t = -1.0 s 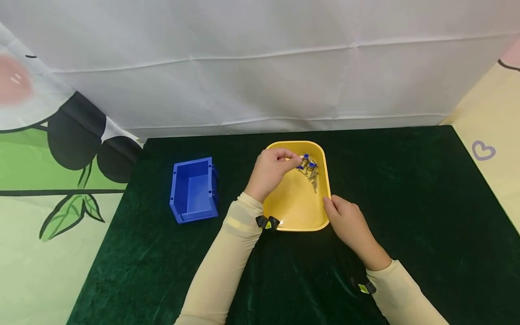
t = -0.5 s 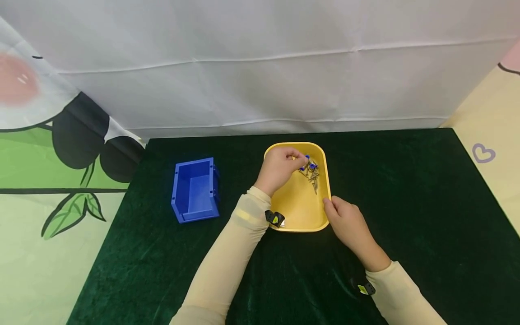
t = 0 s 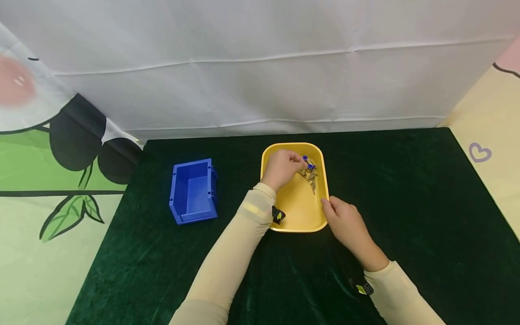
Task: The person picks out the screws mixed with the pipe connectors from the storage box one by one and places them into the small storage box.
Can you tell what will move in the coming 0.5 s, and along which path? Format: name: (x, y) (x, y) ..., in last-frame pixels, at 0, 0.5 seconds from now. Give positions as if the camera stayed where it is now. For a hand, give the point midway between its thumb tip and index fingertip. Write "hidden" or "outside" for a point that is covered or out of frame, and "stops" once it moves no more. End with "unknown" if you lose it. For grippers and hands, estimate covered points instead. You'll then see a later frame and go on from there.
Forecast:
left hand: (298, 164) (289, 169)

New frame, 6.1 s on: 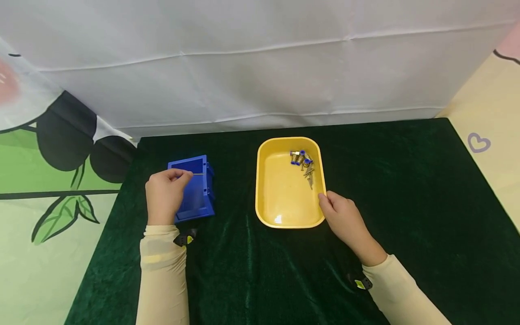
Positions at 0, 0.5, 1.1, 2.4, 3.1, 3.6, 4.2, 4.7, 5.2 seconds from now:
silver screw: (198, 174) (190, 179) (193, 182) (202, 191) stops
left hand: (183, 172) (176, 176) (178, 179) (248, 164) (292, 155) (297, 151) (293, 161) (293, 167) (293, 169)

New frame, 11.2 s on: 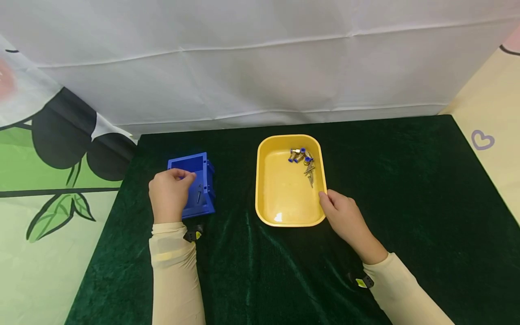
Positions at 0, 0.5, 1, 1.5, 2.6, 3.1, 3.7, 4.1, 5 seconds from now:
left hand: (186, 174) (213, 170) (249, 161) (291, 166) (294, 168) (295, 173) (295, 174) (293, 172) (293, 167)

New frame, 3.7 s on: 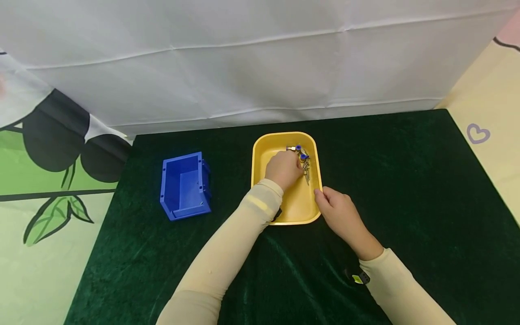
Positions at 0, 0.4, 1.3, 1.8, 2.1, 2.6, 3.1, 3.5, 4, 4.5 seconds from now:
silver screw: hidden hidden hidden (295, 156) (294, 156) (293, 154) (293, 155) (292, 153) (279, 152) (258, 158)
left hand: (290, 172) (289, 169) (289, 165) (281, 156) (280, 156) (279, 155) (279, 155) (278, 154) (264, 152) (244, 158)

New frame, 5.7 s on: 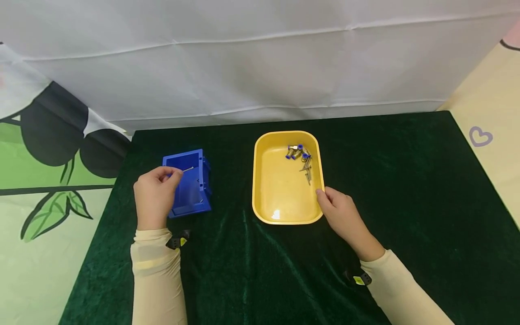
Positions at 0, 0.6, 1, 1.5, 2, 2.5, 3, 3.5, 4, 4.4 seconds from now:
silver screw: (188, 169) (196, 202) hidden hidden hidden hidden hidden hidden hidden hidden
left hand: (173, 170) (180, 176) (207, 169) (253, 160) (279, 152) (290, 156) (293, 163) (292, 165) stops

